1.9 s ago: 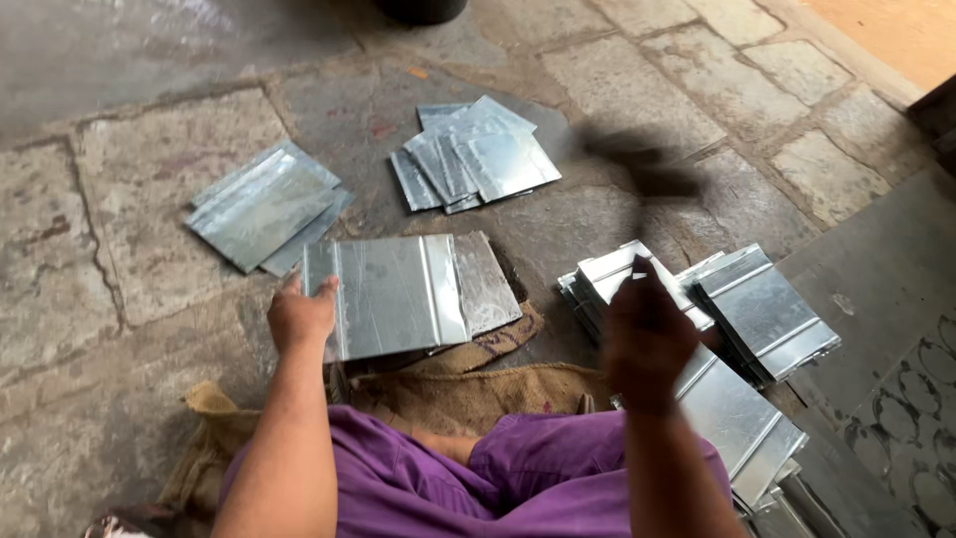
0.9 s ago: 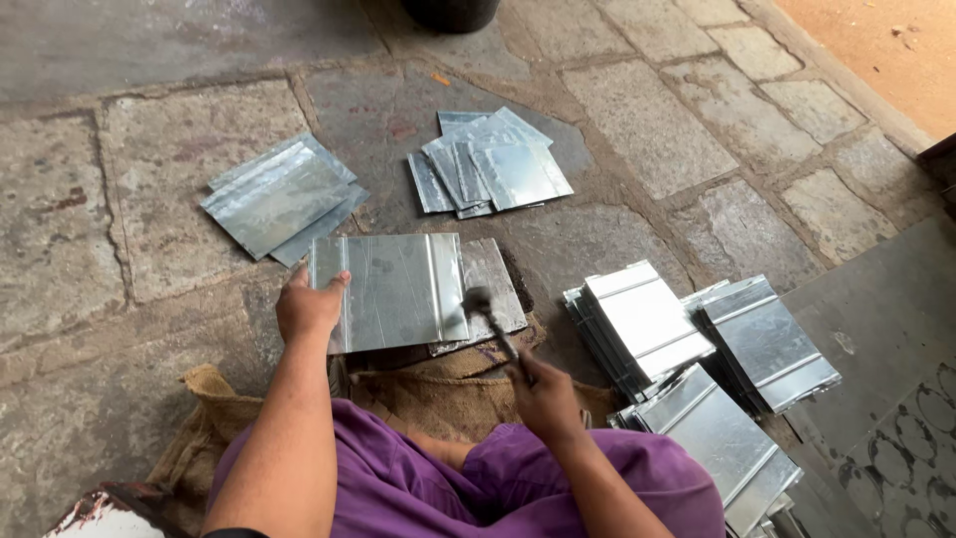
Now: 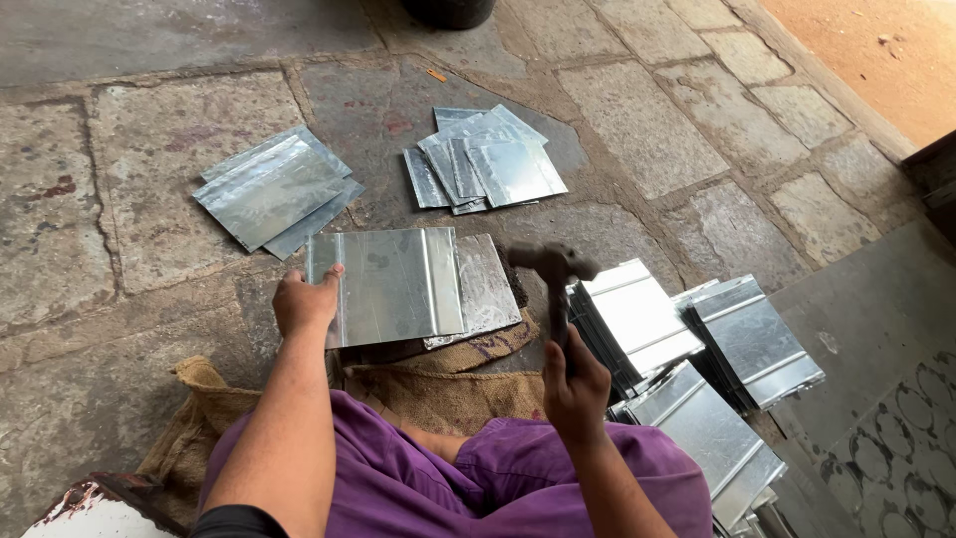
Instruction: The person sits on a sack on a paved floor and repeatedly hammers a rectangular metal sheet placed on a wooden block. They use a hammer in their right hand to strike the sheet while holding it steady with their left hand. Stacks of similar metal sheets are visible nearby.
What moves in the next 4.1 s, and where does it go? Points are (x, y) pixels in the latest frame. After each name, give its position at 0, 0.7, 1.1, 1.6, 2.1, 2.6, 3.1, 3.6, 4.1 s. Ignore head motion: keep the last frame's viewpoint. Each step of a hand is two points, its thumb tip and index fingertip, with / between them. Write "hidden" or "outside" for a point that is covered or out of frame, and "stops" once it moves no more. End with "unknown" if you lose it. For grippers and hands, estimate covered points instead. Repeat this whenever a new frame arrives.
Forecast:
ribbed metal sheet: (385, 285) (390, 287) (391, 287) (397, 289) (393, 296) (394, 295) (392, 295) (394, 301) (393, 304)
hammer: (557, 302) (555, 306) (599, 272) (595, 263) (552, 266) (531, 265) (515, 267) (516, 267) (508, 280)
right hand: (551, 349)/(549, 329) (540, 339)/(536, 330) (580, 322)/(578, 295) (576, 317)/(574, 300) (549, 312)/(543, 312) (536, 310)/(535, 297) (521, 305)/(523, 293) (523, 303)/(522, 292) (510, 311)/(513, 303)

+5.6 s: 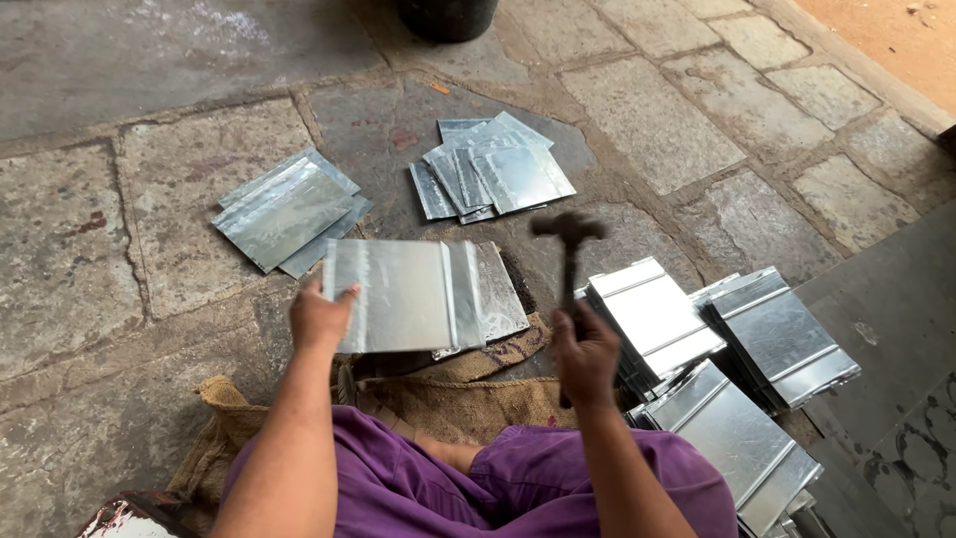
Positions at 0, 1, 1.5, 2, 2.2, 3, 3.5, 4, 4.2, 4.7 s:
hammer: (569, 272) (537, 321) (501, 334) (504, 338) (523, 328) (528, 300) (528, 297) (528, 301) (566, 314) (570, 312)
left hand: (360, 290)/(334, 290) (353, 285)/(319, 287) (348, 283)/(312, 286) (348, 280)/(311, 278) (348, 283)/(306, 280) (350, 281)/(309, 274) (353, 281)/(307, 275) (353, 283)/(314, 274) stops
right hand: (556, 315)/(552, 306) (529, 345)/(532, 322) (506, 358)/(505, 338) (513, 362)/(518, 340) (523, 358)/(527, 335) (531, 329)/(535, 307) (527, 329)/(533, 307) (525, 328)/(533, 304) (550, 331)/(553, 318) (555, 329)/(557, 315)

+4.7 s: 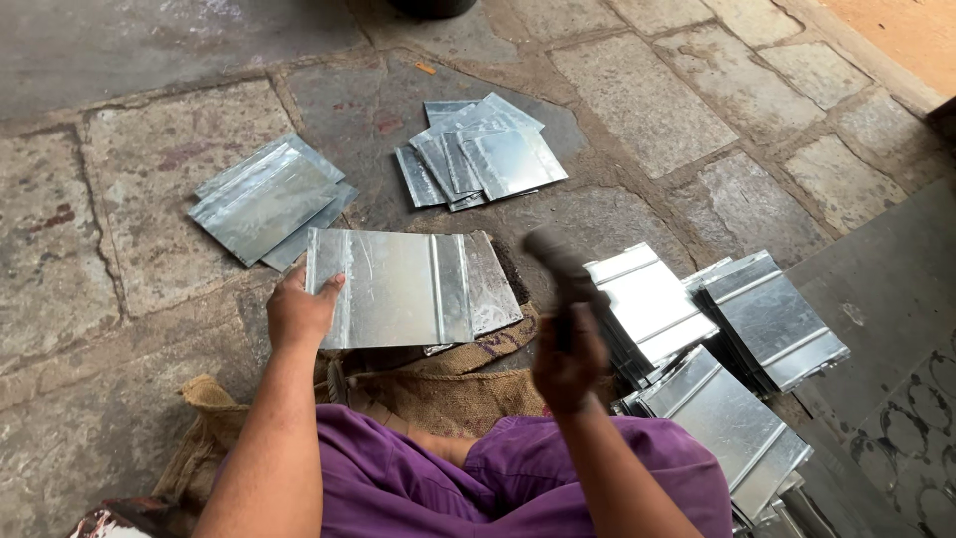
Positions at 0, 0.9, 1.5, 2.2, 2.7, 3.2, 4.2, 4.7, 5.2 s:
hammer: (565, 302) (563, 281) (553, 300) (517, 290) (521, 287) (523, 282) (543, 266) (532, 269) (523, 261)
left hand: (343, 276)/(301, 266) (344, 282)/(305, 273) (344, 281)/(309, 273) (342, 280)/(310, 270) (344, 280)/(310, 269) (349, 279)/(308, 270) (349, 285)/(311, 277) (347, 288)/(315, 284) (347, 293)/(307, 281)
right hand: (550, 320)/(551, 306) (547, 312)/(558, 290) (542, 324)/(559, 297) (513, 317)/(517, 300) (518, 309)/(519, 294) (519, 306)/(523, 285) (536, 298)/(535, 287) (529, 298)/(532, 284) (521, 290)/(528, 270)

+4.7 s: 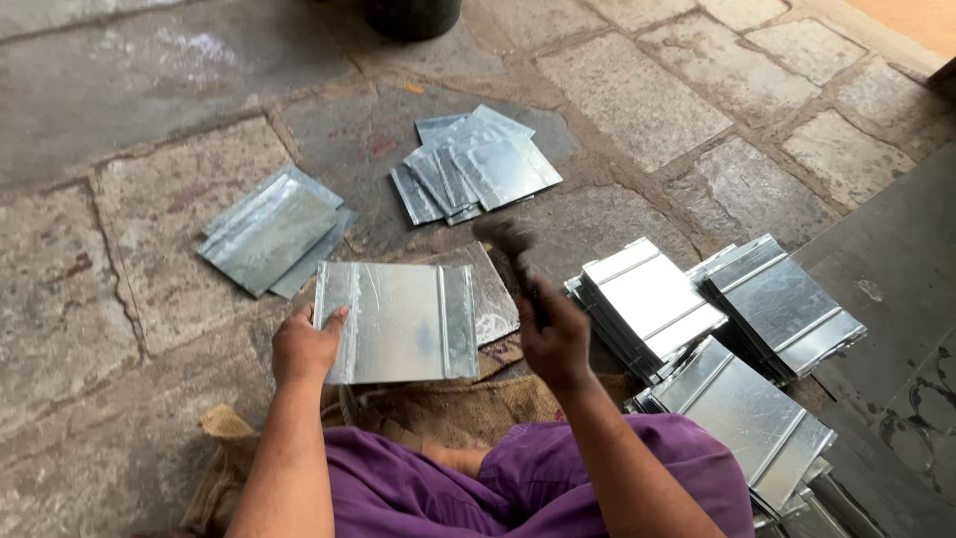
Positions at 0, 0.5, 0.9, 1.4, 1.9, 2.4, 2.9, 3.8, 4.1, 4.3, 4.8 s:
ribbed metal sheet: (396, 321) (396, 319) (404, 323) (402, 321) (400, 325) (398, 319) (416, 333) (415, 338) (410, 329) stops
hammer: (523, 273) (514, 266) (502, 279) (511, 269) (502, 273) (516, 276) (579, 254) (735, 269) (494, 283) (647, 220) (517, 265)
left hand: (347, 309)/(318, 308) (348, 314)/(310, 306) (358, 326)/(308, 302) (356, 327)/(309, 306) (357, 318)/(306, 307) (348, 310)/(312, 308) (364, 309)/(335, 296) (369, 313)/(341, 285) (360, 306)/(334, 280) stops
right hand: (522, 303)/(525, 288) (515, 295)/(520, 275) (502, 301)/(510, 281) (508, 291)/(510, 292) (506, 296)/(506, 287) (518, 303)/(520, 293) (573, 303)/(570, 296) (624, 297)/(610, 293) (506, 316)/(509, 307) (623, 289)/(616, 287) (527, 297)/(528, 298)

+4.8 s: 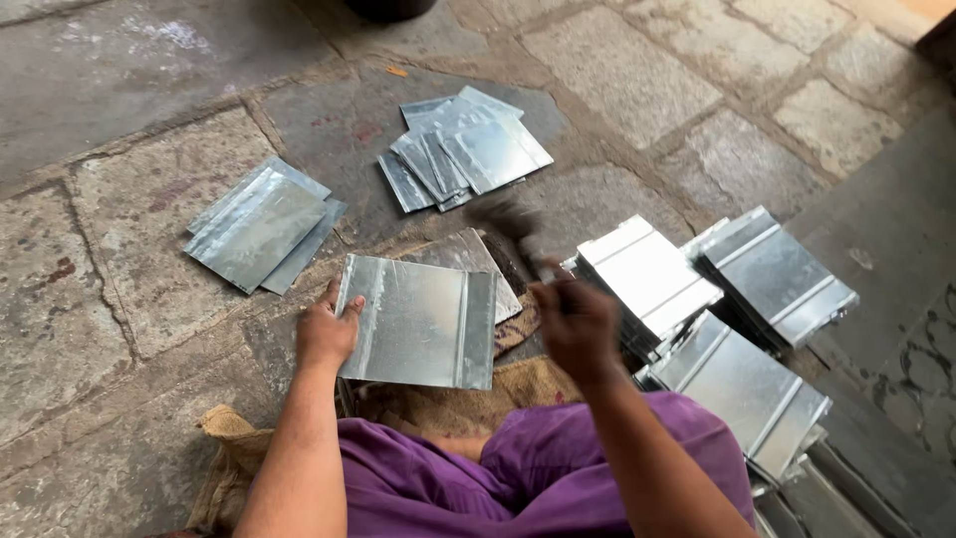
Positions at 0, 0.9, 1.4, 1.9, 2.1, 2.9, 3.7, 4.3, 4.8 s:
ribbed metal sheet: (418, 323) (419, 318) (419, 316) (421, 322) (421, 315) (419, 309) (415, 301) stops
hammer: (527, 257) (728, 299) (707, 233) (563, 247) (764, 282) (498, 300) (518, 271) (510, 287) (490, 316)
left hand: (363, 298)/(337, 275) (364, 294)/(349, 293) (360, 293)/(343, 299) (361, 298)/(345, 309) (361, 293)/(346, 304) stops
right hand: (538, 289)/(538, 290) (642, 311)/(642, 297) (673, 287)/(651, 264) (564, 288)/(563, 299) (648, 310)/(634, 294) (496, 333)/(499, 322) (531, 306)/(534, 312) (519, 326)/(523, 306) (494, 342)/(495, 340)

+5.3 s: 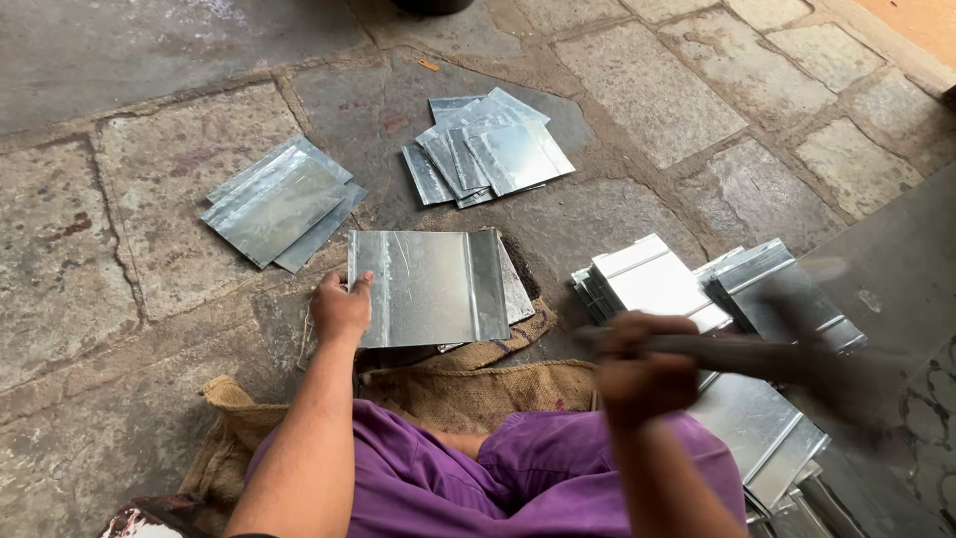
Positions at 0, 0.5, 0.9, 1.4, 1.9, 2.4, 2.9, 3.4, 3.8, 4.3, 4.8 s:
ribbed metal sheet: (426, 288) (423, 285) (416, 281) stops
hammer: (754, 359) (810, 255) (528, 279) (500, 317) (783, 365) (845, 291) (610, 241) (517, 297) (739, 387) (772, 336) (577, 318)
right hand: (575, 324)/(582, 307) (682, 320)/(663, 310) (534, 321)/(532, 308) (510, 343)/(516, 329) (591, 337)/(598, 321) (737, 338)/(751, 307) (607, 306)/(610, 276) (529, 342)/(531, 326) (601, 358)/(607, 337) (662, 375)/(690, 339) (563, 354)/(564, 332)

